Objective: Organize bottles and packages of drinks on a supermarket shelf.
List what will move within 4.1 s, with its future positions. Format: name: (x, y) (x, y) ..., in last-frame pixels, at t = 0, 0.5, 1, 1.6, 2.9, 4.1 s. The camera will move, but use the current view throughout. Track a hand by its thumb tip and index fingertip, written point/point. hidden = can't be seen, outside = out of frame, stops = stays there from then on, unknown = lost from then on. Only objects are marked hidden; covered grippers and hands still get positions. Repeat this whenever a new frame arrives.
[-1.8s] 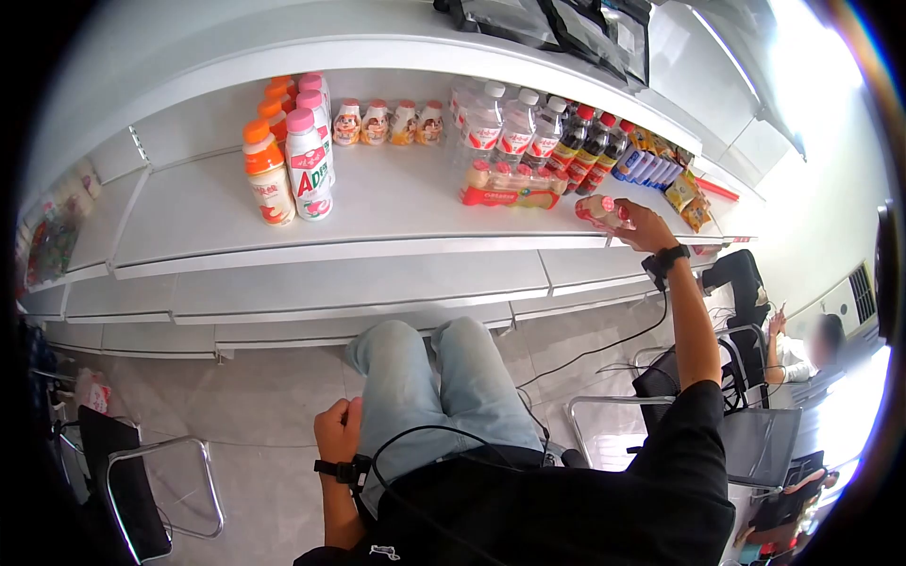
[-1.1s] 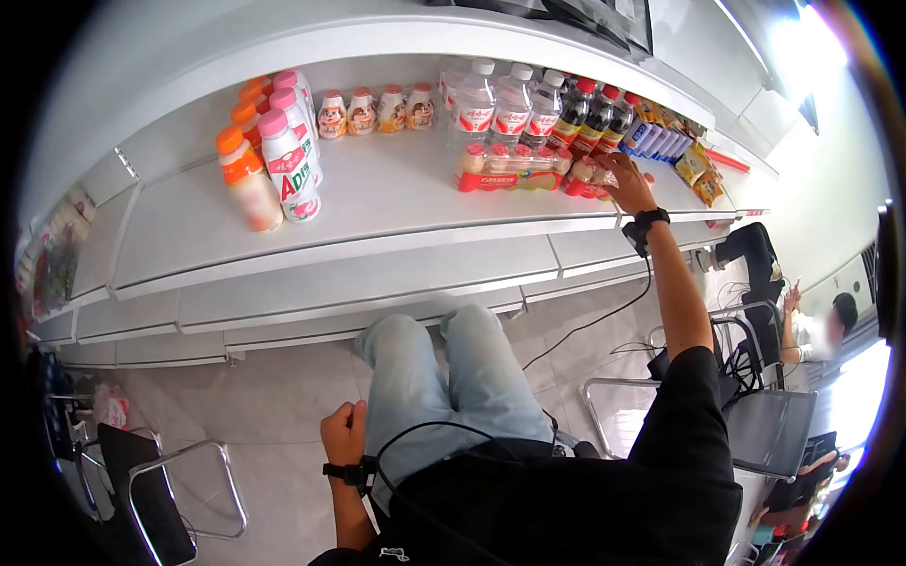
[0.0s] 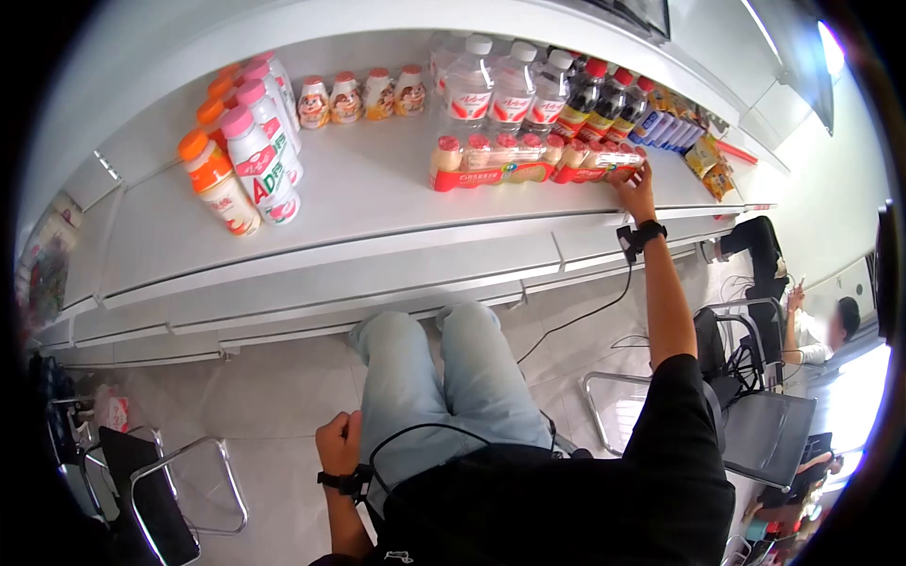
red multipack of small yogurt drinks: (494, 163) (479, 164) (472, 170) stops
four-pack of cartoon-label bottles: (362, 98) (362, 98) (362, 98) (348, 96) (390, 133) (563, 123)
left hand: (356, 414)/(348, 433) (358, 415)/(349, 434) (351, 418)/(343, 437) (331, 422)/(329, 441) (337, 428)/(335, 448) (355, 424)/(345, 443)
right hand: (610, 176)/(641, 157) (597, 177)/(631, 153) (558, 170)/(585, 128) (350, 106)/(345, 65) (375, 138)/(390, 80) (590, 114)/(597, 79)

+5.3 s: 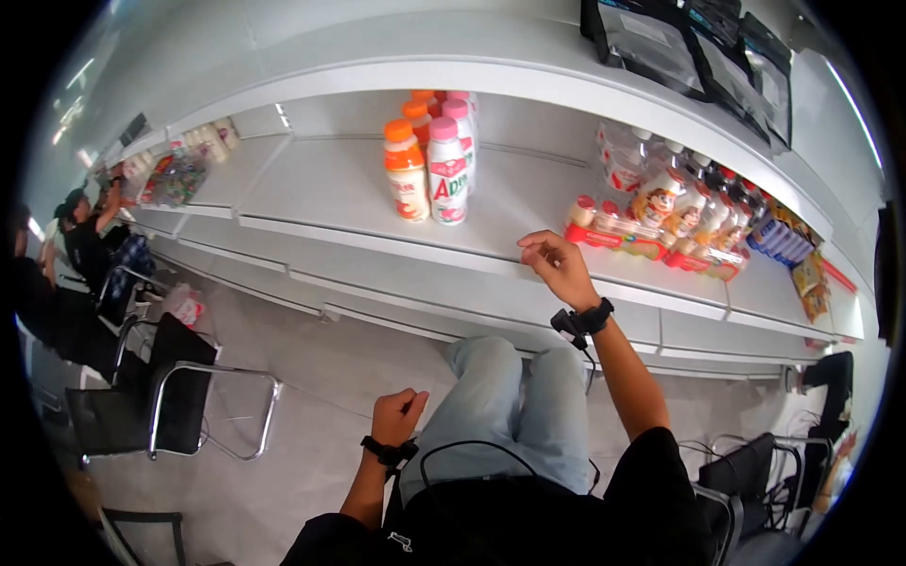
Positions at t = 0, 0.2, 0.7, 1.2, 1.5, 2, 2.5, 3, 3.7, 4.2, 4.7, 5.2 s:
white AD bottle with pink cap: (447, 173) (447, 173) (447, 173) (457, 171) (457, 169) (506, 183) (535, 155) (576, 155) (587, 146) (587, 146) (587, 146) hidden
white AD bottle with pink cap: (459, 120) (459, 120) (459, 120) (459, 120) (459, 120) (459, 120) (459, 120) (459, 120) (459, 120) (476, 146) (558, 155) (584, 155)
left hand: (424, 395)/(416, 407) (410, 368)/(407, 380) (465, 228)/(433, 194) (468, 220)/(431, 191) (468, 212)/(430, 188) (494, 232)/(481, 201) (526, 199)/(516, 174) (571, 164)/(557, 153) (495, 204)/(470, 167) (487, 183)/(459, 156) (547, 190)/(537, 162) (575, 189)/(562, 165)
right hand: (531, 259)/(525, 247) (530, 250)/(523, 242) (535, 241)/(527, 235) (531, 239)/(526, 236) (529, 239)/(525, 235) (525, 248)/(520, 237) (526, 232)/(534, 202) (532, 237)/(529, 217) (534, 234)/(530, 225) (531, 237)/(527, 229) stops

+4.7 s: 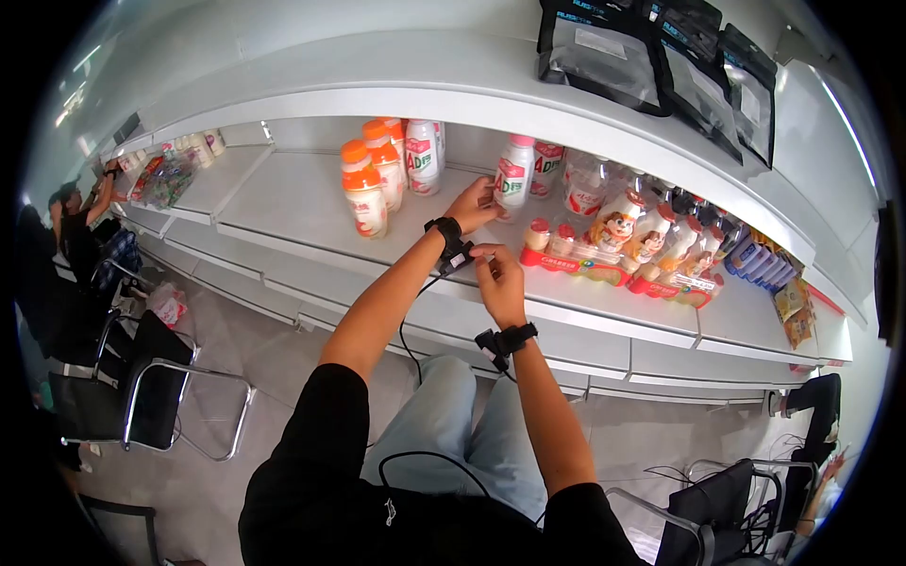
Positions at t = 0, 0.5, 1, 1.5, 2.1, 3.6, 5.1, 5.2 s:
white AD bottle with pink cap: (514, 177) (543, 177) (544, 174) (537, 168) stops
white AD bottle with pink cap: (422, 156) (422, 156) (422, 156) (422, 156) (445, 154) (524, 187) (544, 189) (544, 189)
left hand: (505, 212)/(499, 183) (535, 212)/(525, 187) (540, 214)/(522, 184) (449, 200)/(422, 167) (452, 177)/(426, 152) (509, 224)/(516, 200) (445, 168)/(412, 148) (446, 165)/(412, 146)

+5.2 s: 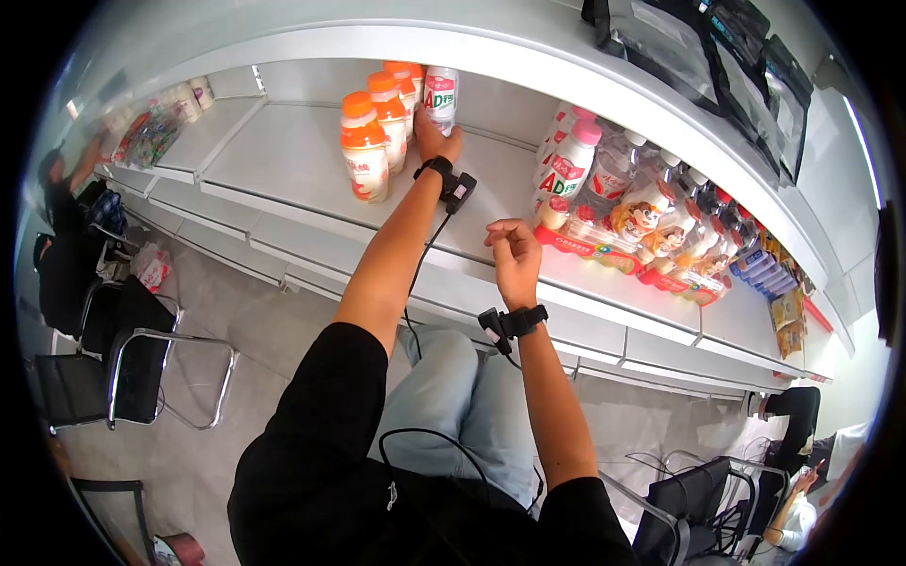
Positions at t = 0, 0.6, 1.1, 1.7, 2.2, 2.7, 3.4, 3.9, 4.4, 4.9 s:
white AD bottle with pink cap: (440, 99) (506, 120) (526, 123) (528, 127) (529, 125) (532, 125) (556, 138) (556, 138) (556, 138) hidden
drink bottle with orange cap: (364, 147) (364, 147) (364, 147) (364, 147) (364, 147) (364, 147) (364, 147) (382, 160) (517, 143) (528, 137)
left hand: (456, 127)/(420, 103) (501, 145)/(494, 119) (525, 151)/(511, 120) (525, 152)/(515, 122) (527, 151)/(512, 122) (527, 149)/(510, 122) (379, 194)/(358, 161) (384, 202)/(374, 178) (507, 181)/(495, 157) (509, 177)/(500, 144)

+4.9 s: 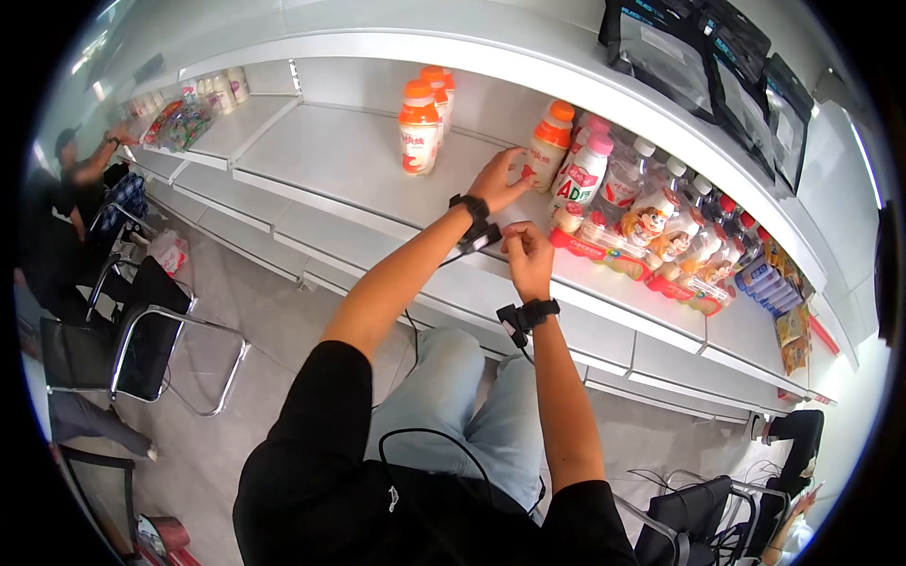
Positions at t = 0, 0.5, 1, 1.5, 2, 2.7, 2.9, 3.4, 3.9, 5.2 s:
drink bottle with orange cap: (548, 147) (559, 120) stops
drink bottle with orange cap: (419, 129) (419, 129) (512, 162) (544, 169) stops
drink bottle with orange cap: (436, 93) (436, 93) (436, 93) (436, 93) (431, 113) (495, 142) (509, 128) (516, 129) (516, 129) hidden
drink bottle with orange cap: (449, 91) (449, 91) (449, 91) (449, 91) (449, 91) (449, 91) (449, 91) (449, 91) (440, 108) (515, 138)
left hand: (529, 183)/(522, 153) (422, 160)/(410, 135) (500, 200)/(496, 172) (521, 189)/(513, 161) (438, 137)/(426, 120) (492, 178)/(484, 150) (513, 158)/(496, 133) (489, 131)/(472, 114) (446, 120)/(435, 108) (440, 263)/(448, 247)
right hand: (510, 231)/(506, 233) (509, 233)/(505, 234) (506, 235)/(502, 237) (506, 236)/(503, 237) (506, 234)/(502, 237) (507, 240)/(505, 252) (505, 237)/(505, 250) (509, 231)/(508, 245) (508, 235)/(505, 243) (519, 241)/(512, 246)

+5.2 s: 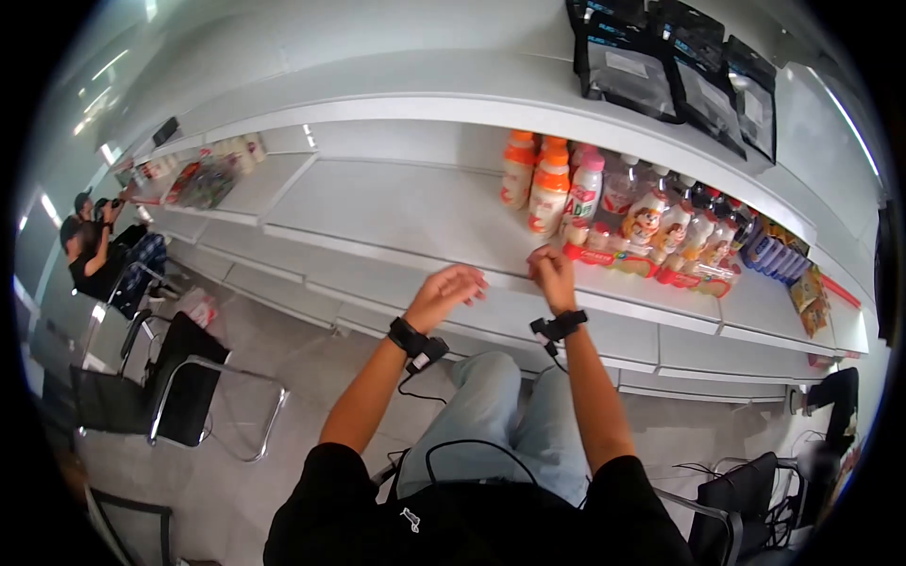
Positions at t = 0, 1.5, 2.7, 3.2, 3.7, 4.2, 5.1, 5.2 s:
black pouch with clear window: (624, 65) (624, 65) (624, 65) (624, 65) (624, 65) (628, 67) (406, 226) (414, 219)
left hand: (471, 284)/(477, 271) (587, 92)/(576, 64) (440, 304)/(444, 298) (417, 355)/(420, 349) (513, 196)/(526, 165) (605, 73)/(593, 62) (395, 310)/(389, 293) (402, 290)/(396, 273)
right hand: (536, 258)/(530, 263) (707, 169)/(705, 142) (689, 363)/(684, 354) (658, 401)/(654, 394) (725, 245)/(723, 226) (658, 121)/(659, 113) (475, 316)/(461, 290) (468, 301)/(458, 277)

